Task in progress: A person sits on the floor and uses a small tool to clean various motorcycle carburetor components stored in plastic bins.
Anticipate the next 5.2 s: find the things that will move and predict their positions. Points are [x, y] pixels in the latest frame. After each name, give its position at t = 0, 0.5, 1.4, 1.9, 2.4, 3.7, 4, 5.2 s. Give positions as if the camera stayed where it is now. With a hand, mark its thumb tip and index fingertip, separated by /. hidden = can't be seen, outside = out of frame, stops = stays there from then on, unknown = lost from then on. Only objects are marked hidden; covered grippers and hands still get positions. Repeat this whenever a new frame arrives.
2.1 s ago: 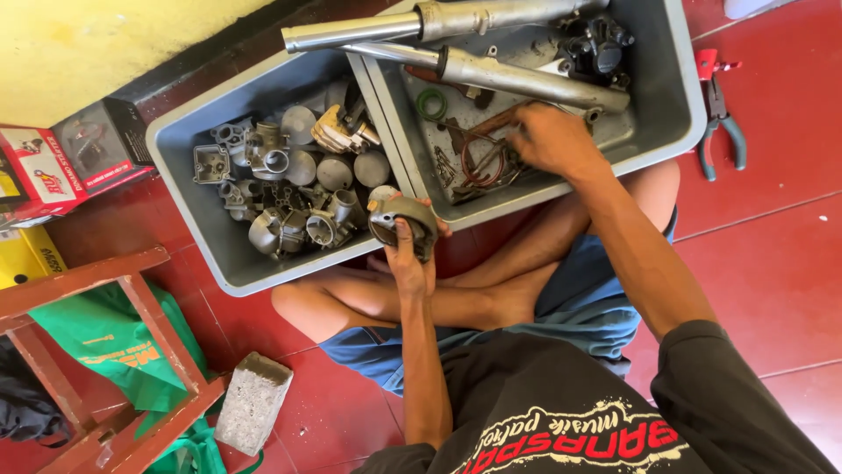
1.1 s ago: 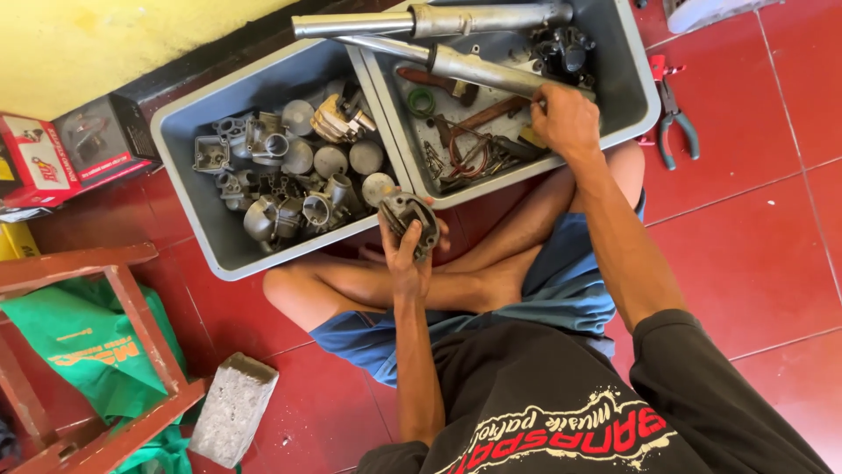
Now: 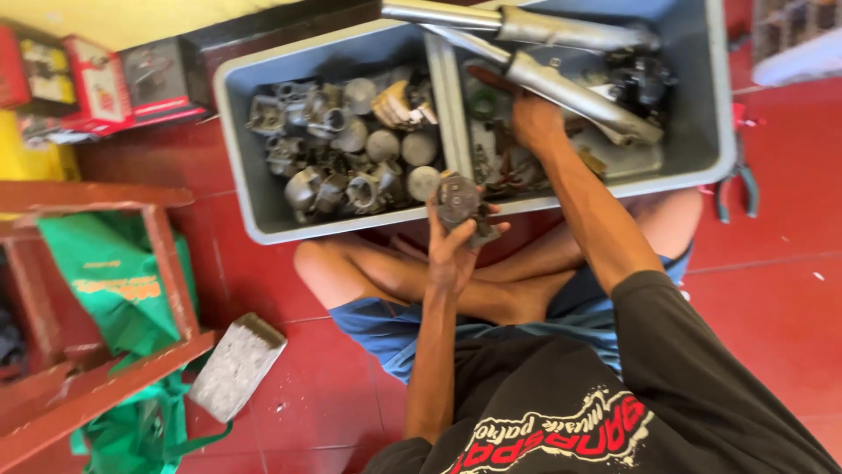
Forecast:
grey domed metal carburetor cover: [462, 208] [478, 206] [486, 194] [474, 198] [494, 216] [436, 215] [443, 219] [576, 169]
paintbrush with orange handle: [497, 79] [605, 175] [578, 181] [528, 271] [522, 309] [581, 292] [536, 303] [611, 171]
left hand: [470, 222]/[446, 185] [442, 200]/[463, 175] [459, 197]/[457, 166] [438, 196]/[448, 165] [457, 196]/[487, 171] [400, 208]/[444, 146] [407, 214]/[450, 151] [558, 195]/[552, 146]
right hand: [522, 109]/[522, 98] [518, 185]/[540, 190] [529, 177]/[538, 194] [491, 261]/[489, 247] [488, 296]/[481, 289] [557, 284]/[535, 277] [502, 301]/[492, 293] [564, 206]/[585, 154]

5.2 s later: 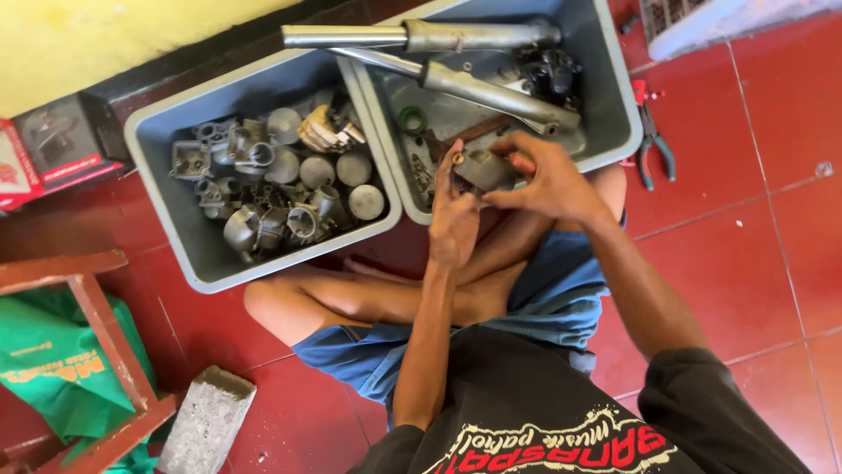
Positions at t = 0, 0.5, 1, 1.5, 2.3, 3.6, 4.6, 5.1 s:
grey domed metal carburetor cover: [484, 169] [552, 6] [554, 11] stops
paintbrush with orange handle: [521, 162] outside [528, 14] [328, 167] [363, 159] [350, 176] [365, 161] [367, 155]
grey domed metal carburetor cover: [242, 229] [242, 229] [242, 229] [242, 229] [242, 229] [242, 229] [253, 216] [243, 252]
silver carburetor body with round throat: [313, 217] [313, 217] [313, 217] [300, 202] [286, 190] [314, 210] [324, 201] [324, 201]
left hand: [474, 196]/[459, 149] [423, 192]/[416, 166] [369, 201]/[352, 185] [326, 206]/[283, 192] [287, 217]/[280, 217] [320, 218]/[296, 194] [261, 198]/[257, 205] [220, 275]/[221, 231]
right hand: [486, 204]/[494, 150] [543, 26]/outside [526, 26]/[547, 5] [317, 140]/[303, 153] [344, 143]/[338, 153] [329, 166]/[329, 174] [353, 145]/[359, 162] [350, 155]/[358, 148]

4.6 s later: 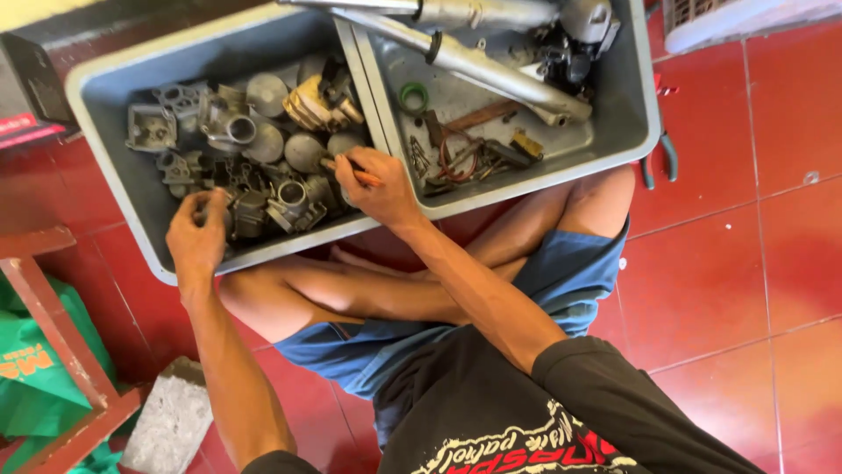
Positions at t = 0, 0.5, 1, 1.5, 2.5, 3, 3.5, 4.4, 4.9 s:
paintbrush with orange handle: [353, 172] [355, 163] [495, 204] [471, 252] [496, 318] [498, 320] [506, 322] [515, 248] [529, 234]
grey domed metal carburetor cover: [210, 213] [200, 269] [378, 227] [417, 261] [421, 262] [424, 280] [415, 296] [433, 269] [446, 268]
left hand: [221, 194]/[215, 200] [172, 304]/[172, 246] [347, 230]/[369, 203] [375, 229]/[419, 197] [391, 244]/[423, 192] [391, 264]/[425, 204] [386, 282]/[386, 251] [411, 249]/[427, 225] [423, 250]/[439, 220]
right hand: [339, 153]/[344, 171] [334, 163]/[344, 155] [462, 213]/[468, 203] [430, 260]/[435, 243] [470, 323]/[449, 301] [457, 311]/[465, 310] [472, 314]/[480, 315] [448, 260]/[469, 252] [442, 236]/[463, 237]

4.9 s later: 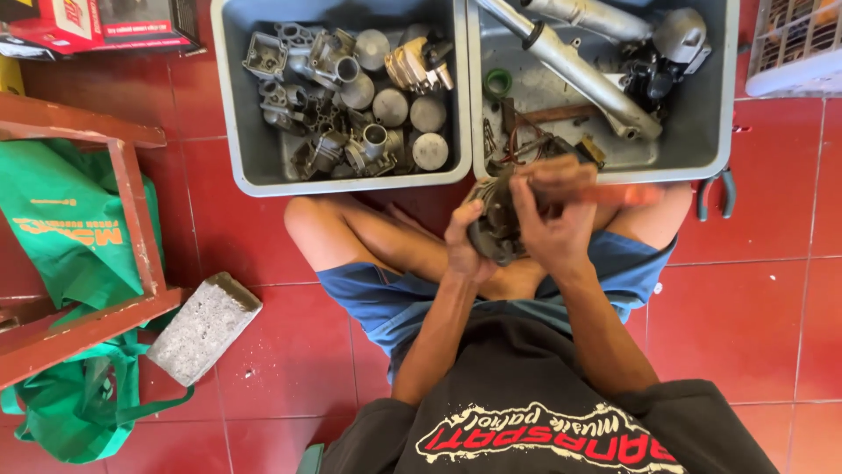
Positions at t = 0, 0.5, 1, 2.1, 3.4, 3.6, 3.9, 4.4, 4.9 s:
paintbrush with orange handle: [585, 192] [566, 217] [589, 185] [552, 221] [561, 186] [533, 205] [536, 188] [554, 163] [528, 195]
grey domed metal carburetor cover: [496, 221] [489, 213] [489, 211] [483, 214] [482, 222] [468, 215] [476, 215] stops
left hand: [476, 204]/[495, 184] [480, 197]/[479, 187] [480, 186]/[482, 187] [477, 188]/[478, 193] [453, 200]/[476, 199] [434, 188]/[469, 175] [451, 184]/[471, 184] [460, 188]/[468, 199] [460, 181]/[475, 195]
right hand: [505, 180]/[523, 185] [506, 196]/[525, 200] [532, 186]/[563, 173] [499, 199]/[516, 197] [499, 200]/[547, 172] [479, 213]/[505, 205] [477, 201]/[502, 190] [502, 175]/[534, 158] [487, 203]/[511, 194]

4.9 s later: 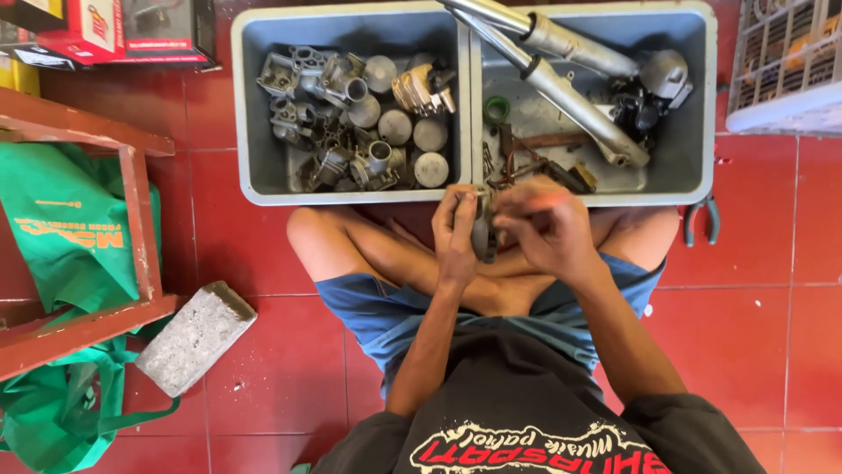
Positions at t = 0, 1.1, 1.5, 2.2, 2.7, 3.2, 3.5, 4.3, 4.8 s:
paintbrush with orange handle: [533, 207] [543, 248] [546, 250] [593, 215] [538, 263] [524, 248] [535, 249] [549, 234] [541, 218]
grey domed metal carburetor cover: [483, 226] [443, 206] [456, 220] [468, 192] [462, 194] [444, 200] [438, 190] [443, 200] [453, 202]
left hand: [468, 191]/[482, 205] [410, 185]/[427, 184] [419, 191]/[452, 195] [429, 184]/[455, 155] [423, 177]/[427, 178] [408, 193]/[412, 197] [402, 181]/[411, 185] [420, 186]/[437, 172] [424, 192]/[426, 177]
right hand: [493, 213]/[516, 205] [511, 249]/[521, 256] [500, 249]/[522, 252] [577, 220]/[594, 213] [494, 243]/[497, 232] [481, 232]/[490, 221] [492, 237]/[500, 222] [503, 219]/[516, 224] [492, 203]/[505, 196]

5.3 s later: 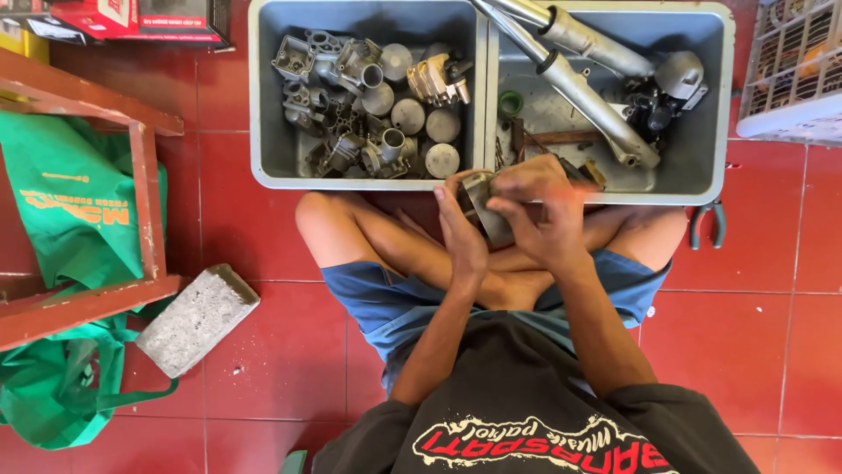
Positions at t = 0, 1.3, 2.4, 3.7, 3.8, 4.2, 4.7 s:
paintbrush with orange handle: [542, 192] [556, 251] [574, 202] [576, 292] [582, 276] [581, 252] [590, 238]
grey domed metal carburetor cover: [485, 208] [457, 211] [500, 244] [490, 254] [483, 253] [475, 219] [483, 201]
left hand: [440, 190]/[484, 171] [424, 184]/[448, 180] [486, 213]/[508, 222] [475, 240]/[464, 230] [449, 241]/[457, 220] [431, 199]/[446, 160] [433, 184]/[479, 152]
right hand: [485, 202]/[495, 183] [498, 230]/[514, 233] [518, 221]/[534, 215] [526, 276]/[522, 270] [532, 251]/[539, 249] [531, 242]/[549, 234] [537, 232]/[554, 223]

